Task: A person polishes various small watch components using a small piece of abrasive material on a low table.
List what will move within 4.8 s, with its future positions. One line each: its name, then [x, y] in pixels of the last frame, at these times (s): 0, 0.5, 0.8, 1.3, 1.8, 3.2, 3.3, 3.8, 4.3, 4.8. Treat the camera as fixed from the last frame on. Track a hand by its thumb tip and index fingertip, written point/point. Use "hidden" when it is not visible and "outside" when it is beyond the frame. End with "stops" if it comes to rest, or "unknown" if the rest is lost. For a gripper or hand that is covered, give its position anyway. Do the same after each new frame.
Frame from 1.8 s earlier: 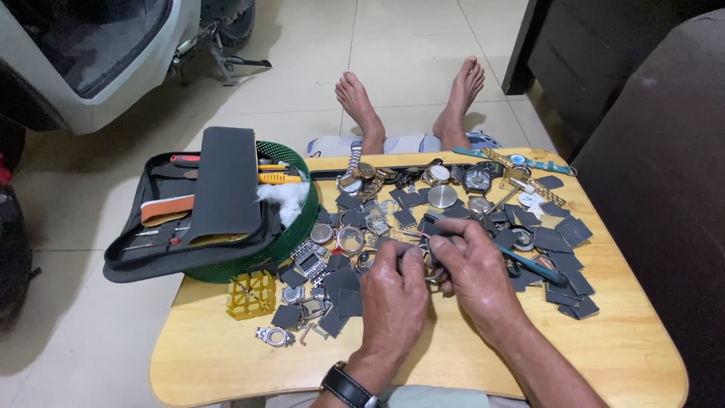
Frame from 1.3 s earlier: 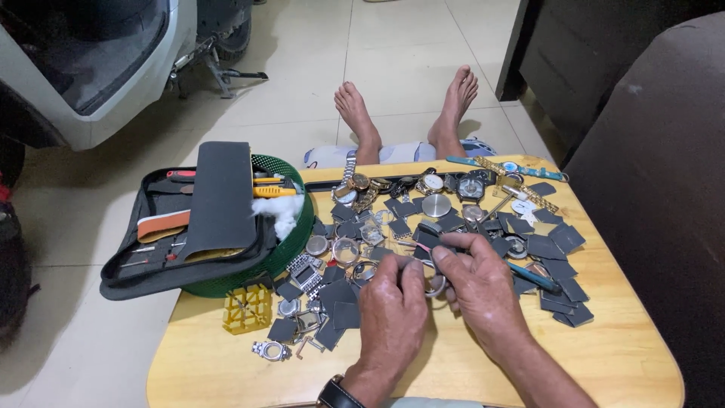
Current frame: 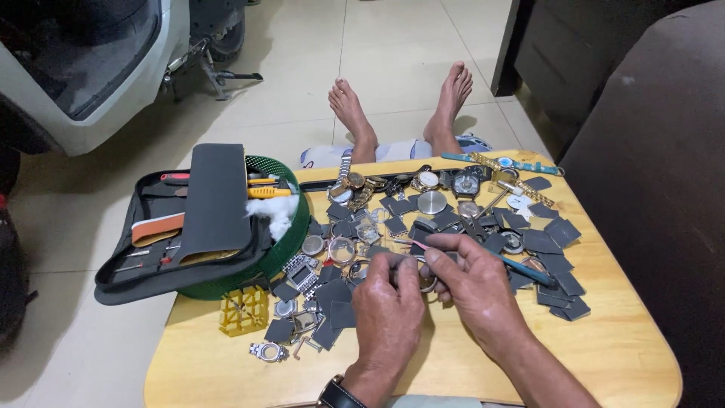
round silver watch case: [424, 275] [431, 274] [431, 273] [433, 272] [426, 268] [441, 270] [431, 266] [426, 268] [435, 279] [432, 281]
small dark sandpaper piece: [395, 262] [401, 264] [401, 266] [407, 263] [400, 259] hidden hidden [398, 259] [414, 269] [411, 266]
left hand: [411, 264]/[412, 269] [417, 266]/[416, 270] [418, 267]/[417, 272] [423, 267]/[421, 271] [418, 262]/[416, 266] [433, 262]/[434, 268] [423, 258]/[424, 260] [418, 254]/[420, 266] [433, 274]/[434, 264] [426, 274]/[420, 256]
right hand: [430, 259]/[426, 244] [436, 251]/[435, 234] [436, 250]/[432, 240] [439, 247]/[434, 233] [437, 249]/[436, 230] [447, 239]/[446, 225] [442, 247]/[442, 223] [437, 248]/[430, 236] stops

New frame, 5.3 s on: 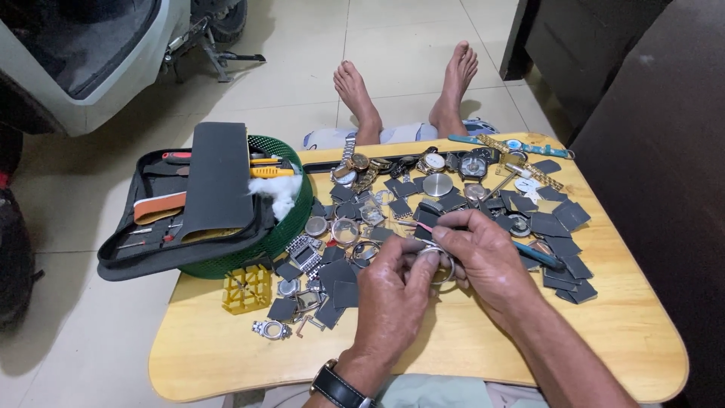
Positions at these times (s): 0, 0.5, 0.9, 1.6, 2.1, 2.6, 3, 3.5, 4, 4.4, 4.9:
round silver watch case: [437, 265] [439, 263] [436, 261] [440, 259] [433, 258] [441, 264] [441, 264] [430, 259] stops
small dark sandpaper piece: [413, 254] [412, 253] [408, 248] [415, 254] [409, 252] [419, 256] [416, 255] [405, 250] [403, 246] [400, 242] [401, 240]
left hand: [434, 261]/[433, 255] [426, 260]/[421, 240] [424, 257]/[410, 238] [435, 259]/[438, 254] [426, 252]/[430, 240] [429, 263]/[435, 246] [429, 261]/[435, 246] [418, 256]/[422, 242] [418, 253]/[423, 252] [408, 248]/[414, 250] [409, 244]/[414, 249]

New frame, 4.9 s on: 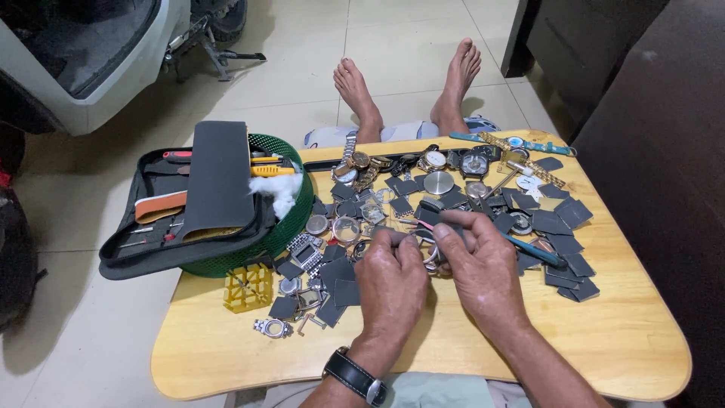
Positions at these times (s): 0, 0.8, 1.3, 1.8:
left hand: [409, 243]/[414, 247] [408, 238]/[410, 243] [415, 238]/[416, 257] [410, 243]/[412, 233]

